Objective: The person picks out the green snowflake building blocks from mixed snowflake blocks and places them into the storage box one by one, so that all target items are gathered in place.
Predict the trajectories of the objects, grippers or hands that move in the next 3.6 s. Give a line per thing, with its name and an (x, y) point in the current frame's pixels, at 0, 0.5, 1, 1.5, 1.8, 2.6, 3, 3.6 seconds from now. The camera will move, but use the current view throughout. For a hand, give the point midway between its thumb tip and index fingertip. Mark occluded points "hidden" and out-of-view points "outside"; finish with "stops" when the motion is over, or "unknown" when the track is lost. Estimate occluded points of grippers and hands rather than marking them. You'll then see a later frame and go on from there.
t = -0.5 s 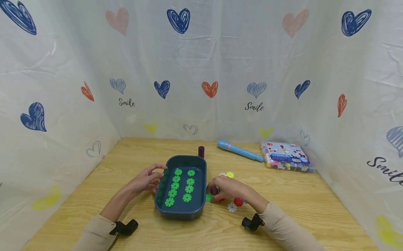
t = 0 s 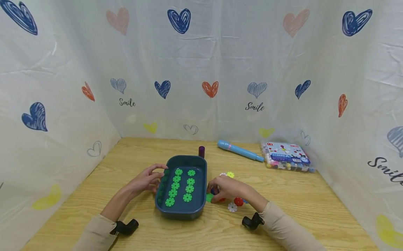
green snowflake block: (210, 198) (214, 196) (220, 189) (215, 176) (210, 175) (197, 179) (190, 187) (187, 198)
right hand: (208, 200) (213, 197) (219, 188) (213, 176) (208, 175) (195, 178) (187, 185) (183, 196)

